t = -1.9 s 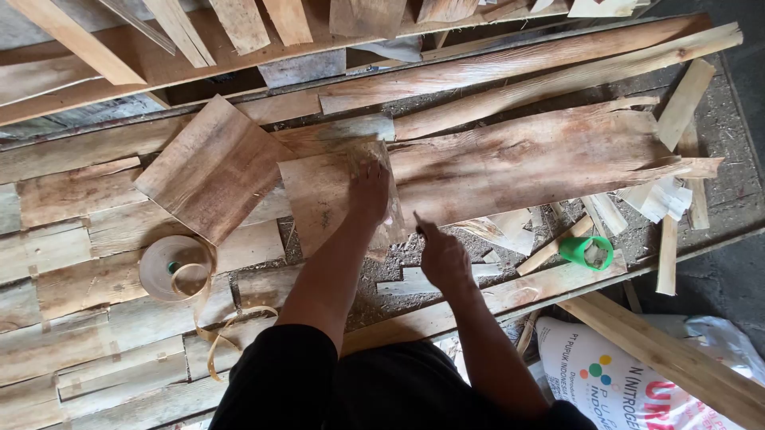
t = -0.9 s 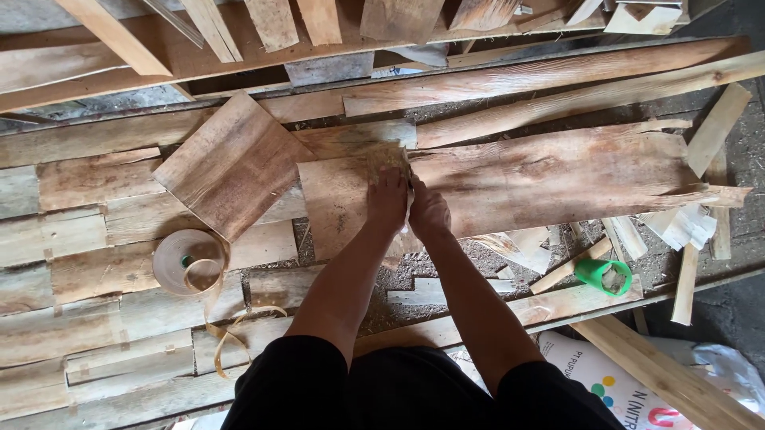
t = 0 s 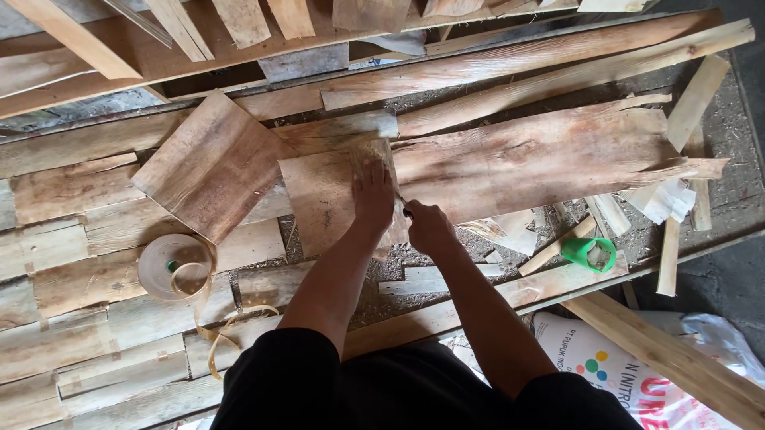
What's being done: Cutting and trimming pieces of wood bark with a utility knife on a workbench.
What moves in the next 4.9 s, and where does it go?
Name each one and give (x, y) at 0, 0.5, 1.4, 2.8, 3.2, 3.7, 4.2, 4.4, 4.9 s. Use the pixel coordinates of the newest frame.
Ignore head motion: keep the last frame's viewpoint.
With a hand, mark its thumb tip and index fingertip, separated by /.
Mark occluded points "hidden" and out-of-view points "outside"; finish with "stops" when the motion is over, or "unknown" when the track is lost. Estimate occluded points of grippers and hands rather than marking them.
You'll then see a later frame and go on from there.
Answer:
red utility knife: (405, 209) (411, 239) (416, 198) (406, 203) (412, 235) (418, 256) (425, 212) (403, 168) (395, 163)
right hand: (416, 224)/(407, 211) (423, 259)/(414, 242) (424, 204)/(414, 193) (417, 215)/(408, 203) (421, 247)/(411, 235) (427, 272)/(417, 254) (430, 214)/(424, 211) (409, 178)/(405, 162) (402, 171)/(394, 162)

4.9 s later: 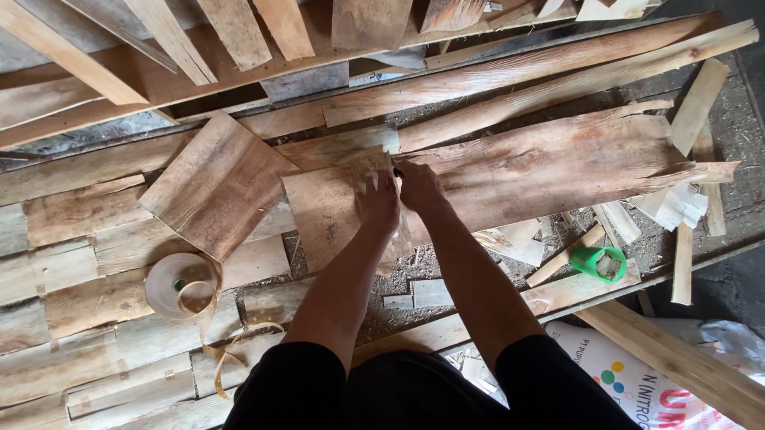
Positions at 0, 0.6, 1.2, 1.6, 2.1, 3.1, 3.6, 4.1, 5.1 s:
red utility knife: (397, 172) (403, 199) (413, 249) (421, 260) (411, 194) (414, 235) (420, 262) (407, 182) (413, 173)
right hand: (405, 180)/(396, 171) (411, 208)/(400, 196) (429, 268)/(418, 250) (432, 278)/(419, 258) (418, 205)/(414, 192) (423, 250)/(414, 236) (427, 274)/(418, 262) (413, 191)/(407, 176) (418, 188)/(416, 165)

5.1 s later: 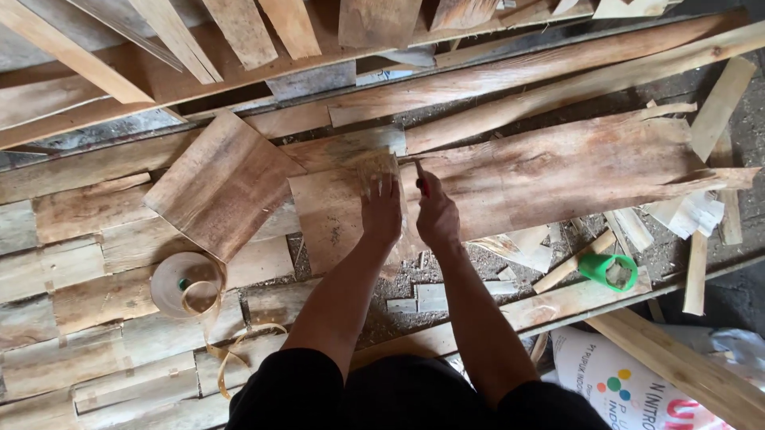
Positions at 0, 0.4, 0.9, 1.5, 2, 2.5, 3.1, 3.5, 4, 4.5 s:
red utility knife: (421, 179) (429, 208) (428, 207) (456, 226) (483, 281) (480, 282) (473, 273) (473, 271) (467, 274) (508, 212)
long wide bark sheet: (516, 183) (521, 182) (528, 187) (532, 194) (522, 194) (527, 191) (526, 193) (525, 189) (524, 189) (526, 181)
small rectangular wood template: (381, 191) (385, 192) (390, 201) (407, 269) (452, 346) (460, 346) (456, 333) (452, 327) stops
left hand: (393, 214)/(392, 176) (402, 229)/(396, 176) (394, 234)/(375, 198) (342, 277)/(316, 250) (341, 288)/(326, 261) (337, 283)/(328, 258) (334, 276)/(333, 260) (336, 273)/(333, 261) (336, 276)/(329, 256) (332, 272)/(328, 254)
right hand: (425, 194)/(424, 171) (398, 242)/(421, 214) (393, 244)/(421, 213) (445, 263)/(450, 260) (488, 320)/(492, 314) (485, 317)/(487, 307) (480, 301)/(480, 300) (477, 299)/(474, 294) (474, 304)/(472, 300) (498, 245)/(504, 213)

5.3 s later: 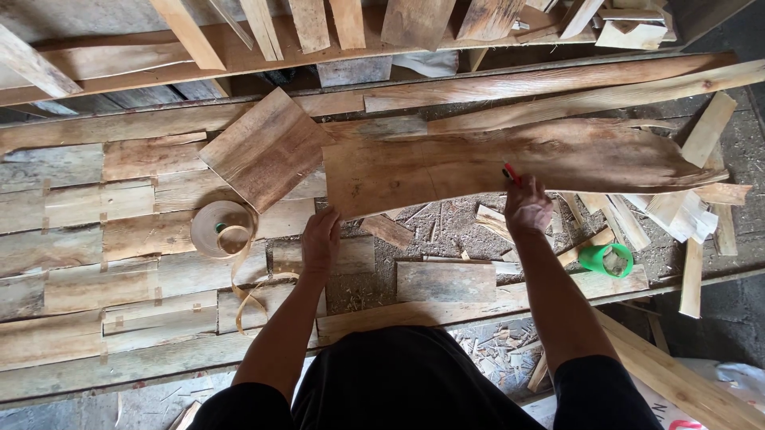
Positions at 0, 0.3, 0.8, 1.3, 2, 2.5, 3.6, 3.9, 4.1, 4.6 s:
red utility knife: (510, 173) (532, 129) (538, 97) (499, 103) (426, 178) (421, 184) (421, 184) (424, 184) (424, 183) (411, 178)
long wide bark sheet: (516, 162) (530, 148) (525, 155) (507, 161) (491, 181) (490, 178) (499, 172) (493, 179) (490, 181) (489, 183)
left hand: (339, 219)/(336, 212) (332, 191)/(326, 181) (328, 192)/(326, 186) (314, 193)/(313, 210) (309, 210)/(308, 209) (308, 213)/(304, 209) (366, 187)/(357, 164) (314, 220)/(301, 206) (312, 216)/(297, 204) (325, 221)/(294, 216)
right hand: (513, 183)/(513, 184) (530, 143)/(529, 148) (538, 127)/(538, 121) (492, 132)/(489, 106) (417, 210)/(421, 180) (413, 214)/(414, 188) (412, 215)/(413, 189) (415, 214)/(417, 183) (422, 205)/(417, 186) (402, 201)/(401, 182)

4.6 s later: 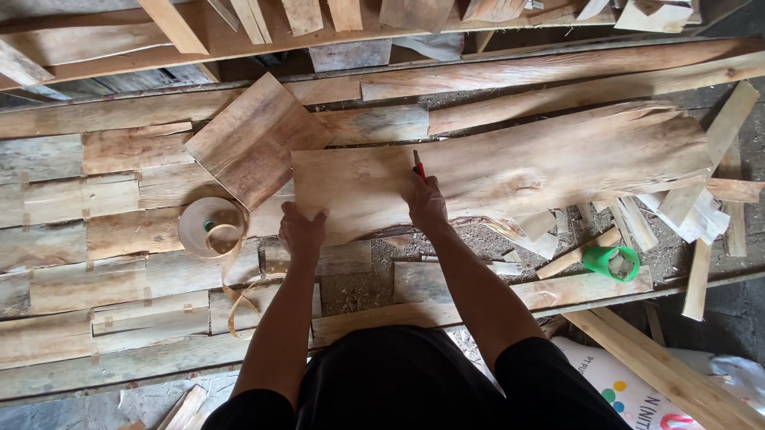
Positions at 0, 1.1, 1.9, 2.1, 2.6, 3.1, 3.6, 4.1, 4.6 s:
red utility knife: (418, 167) (406, 157) (409, 154) (407, 154) (410, 175) (415, 196) (423, 219) (428, 214) (424, 231)
long wide bark sheet: (502, 174) (516, 163) (517, 160) (513, 159) (511, 160) (516, 158) (520, 161) (508, 170) (504, 174)
left hand: (327, 212)/(294, 207) (359, 190)/(330, 138) (319, 207)/(288, 160) (304, 230)/(272, 185) (340, 206)/(310, 156) (361, 182)/(337, 131) (358, 188)/(331, 139) (332, 208)/(304, 168) (388, 251)/(400, 231)
right hand: (408, 192)/(408, 172) (410, 173)/(410, 152) (413, 166)/(411, 148) (412, 162)/(408, 154) (416, 182)/(411, 175) (421, 203)/(416, 197) (426, 236)/(419, 223) (434, 237)/(430, 208) (436, 252)/(427, 223)

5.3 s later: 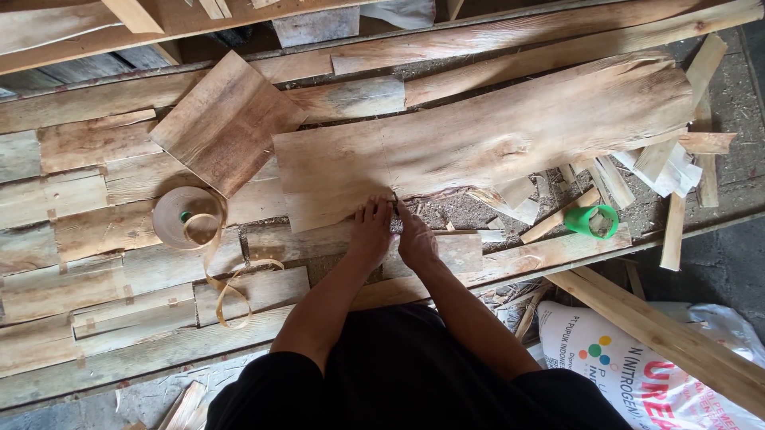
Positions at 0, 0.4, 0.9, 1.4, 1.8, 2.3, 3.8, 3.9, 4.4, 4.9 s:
red utility knife: (398, 204) (396, 216) (398, 218) (423, 209) (424, 161) (422, 158) (430, 155) (428, 155) (439, 165) (448, 167)
long wide bark sheet: (483, 136) (483, 134) (488, 134) (495, 129) (499, 138) (502, 134) (514, 133) (508, 136) (496, 139) (492, 144)
left hand: (397, 237)/(389, 204) (400, 236)/(389, 203) (398, 236)/(388, 202) (394, 234)/(388, 201) (313, 200)/(280, 184) (304, 181)/(294, 168) (326, 172)/(322, 156) (301, 184)/(289, 162) (296, 209)/(293, 180) (312, 194)/(287, 182)
right hand: (407, 233)/(400, 199) (408, 241)/(399, 210) (407, 246)/(399, 213) (432, 232)/(418, 211) (412, 198)/(414, 165) (414, 192)/(409, 164) (416, 191)/(416, 162) (416, 194)/(417, 162) (434, 209)/(434, 167) (441, 208)/(442, 166)

